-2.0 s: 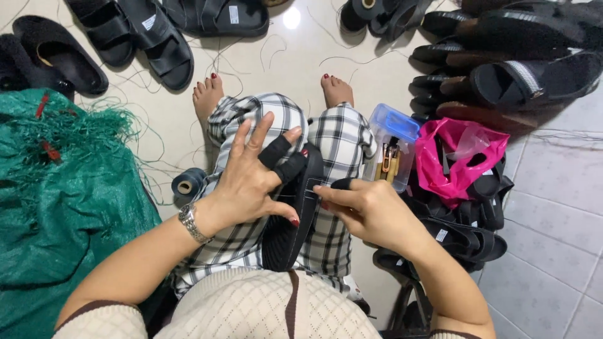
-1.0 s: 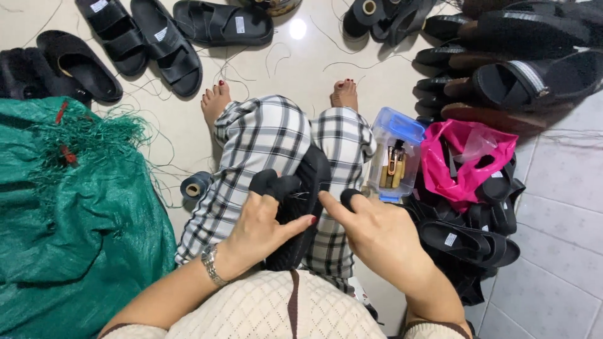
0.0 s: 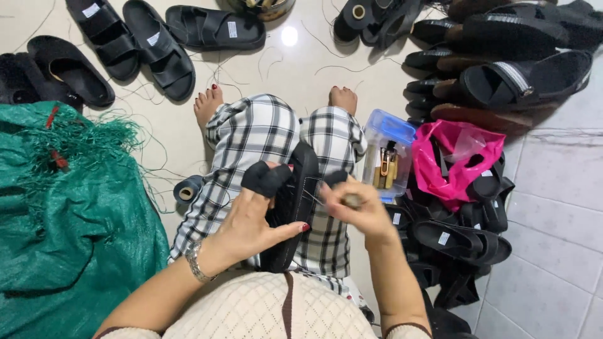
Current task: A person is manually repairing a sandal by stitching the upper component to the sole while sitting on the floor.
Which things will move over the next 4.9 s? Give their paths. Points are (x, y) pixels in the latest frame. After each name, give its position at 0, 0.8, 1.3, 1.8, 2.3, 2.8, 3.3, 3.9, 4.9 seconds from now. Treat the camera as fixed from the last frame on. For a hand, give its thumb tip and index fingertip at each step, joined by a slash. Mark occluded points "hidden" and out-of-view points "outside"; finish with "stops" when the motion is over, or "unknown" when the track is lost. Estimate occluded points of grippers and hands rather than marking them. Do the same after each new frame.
black sandal with stitched sole: (294, 207) (297, 207) (297, 207) (300, 208) (304, 183) (293, 201) stops
wooden-handled stitching awl: (350, 200) (450, 188) (369, 193) (344, 177) (335, 150) (386, 174) (340, 194) stops
left hand: (303, 226)/(290, 168) (180, 162)/(175, 131) (293, 212)/(308, 180) (285, 227)/(258, 244) (294, 232)/(288, 204) (211, 240)/(226, 209) (187, 120)/(145, 124) (284, 208)/(298, 148) (286, 210)/(297, 148)
right hand: (328, 208)/(331, 212) (441, 178)/(451, 151) (354, 193)/(347, 205) (322, 167)/(331, 157) (308, 149)/(335, 128) (366, 178)/(373, 161) (336, 203)/(316, 178) stops

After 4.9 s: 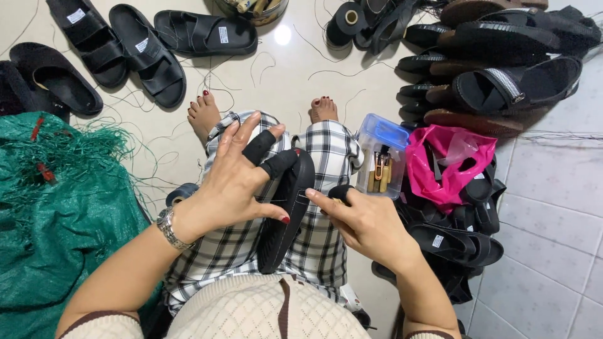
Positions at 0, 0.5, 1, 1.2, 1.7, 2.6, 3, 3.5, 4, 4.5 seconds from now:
wooden-handled stitching awl: (336, 202) (325, 202) (319, 188) (313, 190) (360, 216) (337, 199) (335, 198) (341, 200) (351, 202) (319, 195)
stitching thread: (300, 198) (300, 198) (294, 189) (291, 188) (318, 197) (293, 194) (293, 194) (299, 189) (304, 183) (303, 189)
left hand: (282, 220)/(292, 157) (292, 219)/(281, 175) (272, 217)/(270, 211) (274, 204)/(280, 199) (305, 210)/(281, 188) (272, 210)/(272, 132) (285, 217)/(296, 155) (288, 210)/(297, 149) (272, 193)/(261, 194) (289, 208)/(276, 210)
right hand: (332, 212)/(310, 191) (334, 217)/(309, 192) (321, 191)/(317, 183) (319, 196)/(314, 188) (383, 241)/(357, 219) (336, 208)/(311, 187) (337, 207)/(309, 186) (327, 202)/(304, 181) (357, 264)/(364, 237) (321, 194)/(321, 182)

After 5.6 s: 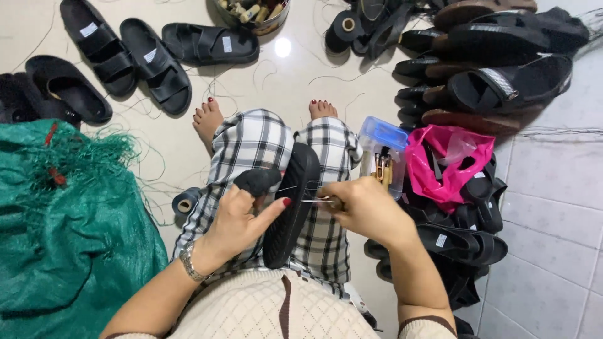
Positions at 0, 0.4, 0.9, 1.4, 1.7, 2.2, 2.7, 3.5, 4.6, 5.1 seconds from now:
wooden-handled stitching awl: (332, 202) (446, 191) (366, 189) (381, 153) (333, 195) (334, 191) (312, 182) hidden (330, 193) (346, 189)
stitching thread: (307, 189) (307, 185) (313, 189) (307, 180) (302, 186) hidden hidden (317, 182) (310, 180) (309, 179)
left hand: (278, 204)/(273, 179) (177, 159)/(166, 135) (295, 224)/(287, 199) (192, 228)/(197, 228) (245, 180)/(231, 118) (287, 211)/(298, 154) (291, 199)/(268, 179) (311, 209)/(280, 204) (267, 185)/(261, 159) (280, 202)/(257, 202)
right hand: (331, 209)/(323, 198) (438, 167)/(435, 149) (348, 195)/(341, 204) (364, 152)/(379, 126) (330, 200)/(312, 178) (336, 204)/(312, 175) (316, 186)/(315, 172) (359, 204)/(334, 189) (329, 189)/(327, 174) (324, 189)/(321, 165)

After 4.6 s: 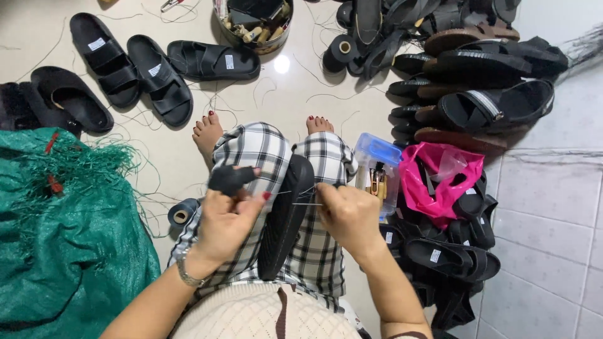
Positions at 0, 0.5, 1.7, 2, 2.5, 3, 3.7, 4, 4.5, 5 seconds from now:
wooden-handled stitching awl: (324, 204) (338, 201) (330, 204) (329, 200) (330, 194) (315, 189) (340, 204) (353, 212) (352, 212) (342, 203)
left hand: (262, 198)/(257, 173) (276, 214)/(253, 215) (195, 164)/(177, 129) (284, 221)/(284, 162) (291, 221)/(293, 168) (283, 202)/(266, 194) (299, 225)/(274, 212) (276, 211)/(256, 178) (282, 217)/(272, 188) (276, 203)/(270, 182)
right hand: (323, 201)/(321, 186) (318, 201)/(315, 178) (333, 211)/(313, 189) (329, 203)/(308, 189) (335, 202)/(306, 184) (316, 192)/(321, 188) (327, 202)/(307, 189) (323, 224)/(333, 189) (337, 210)/(339, 205) (328, 201)/(325, 176)

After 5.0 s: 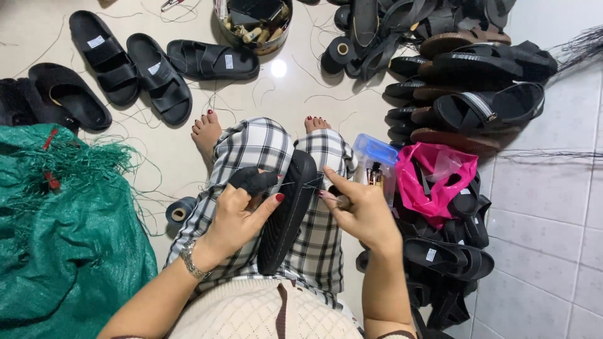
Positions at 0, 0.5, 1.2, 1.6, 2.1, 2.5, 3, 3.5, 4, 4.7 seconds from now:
wooden-handled stitching awl: (342, 201) (502, 210) (360, 180) (346, 169) (344, 163) (354, 172) (345, 202) (331, 197) (312, 190) (329, 198)
stitching thread: (309, 186) (304, 187) (305, 190) (293, 184) (299, 189) (303, 194) (299, 185) (295, 189) hidden hidden
left hand: (277, 200)/(272, 179) (160, 163)/(146, 185) (272, 231)/(262, 238) (282, 196)/(262, 204) (279, 235)/(257, 248) (272, 247)/(251, 261) (180, 178)/(154, 148) (280, 217)/(284, 163) (283, 208)/(272, 179) (291, 214)/(261, 213)
right hand: (329, 199)/(326, 174) (489, 180)/(499, 182) (351, 173)/(346, 183) (327, 163)/(326, 173) (323, 162)/(321, 167) (336, 164)/(338, 174) (336, 206)/(322, 181) (330, 211)/(306, 183) (313, 199)/(307, 182) (326, 200)/(308, 187)

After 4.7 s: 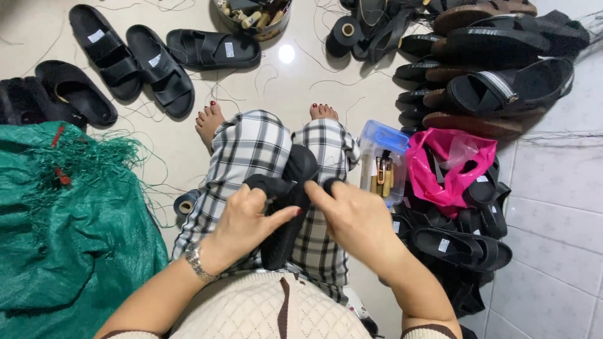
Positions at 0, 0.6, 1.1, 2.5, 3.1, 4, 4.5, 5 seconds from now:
wooden-handled stitching awl: (332, 196) (348, 203) (350, 211) (337, 204) (334, 200) (408, 202) (343, 209) (349, 211)
left hand: (294, 212)/(264, 210) (283, 214)/(275, 185) (296, 213)/(287, 176) (303, 212)/(286, 195) (309, 211)/(291, 181) (238, 190)/(229, 208) (282, 208)/(254, 219) (295, 201)/(268, 212)
right hand: (329, 198)/(310, 185) (316, 213)/(318, 210) (320, 225)/(335, 214) (308, 207)/(320, 202) (308, 198)/(314, 191) (401, 179)/(394, 169) (321, 200)/(325, 185) (332, 201)/(325, 209)

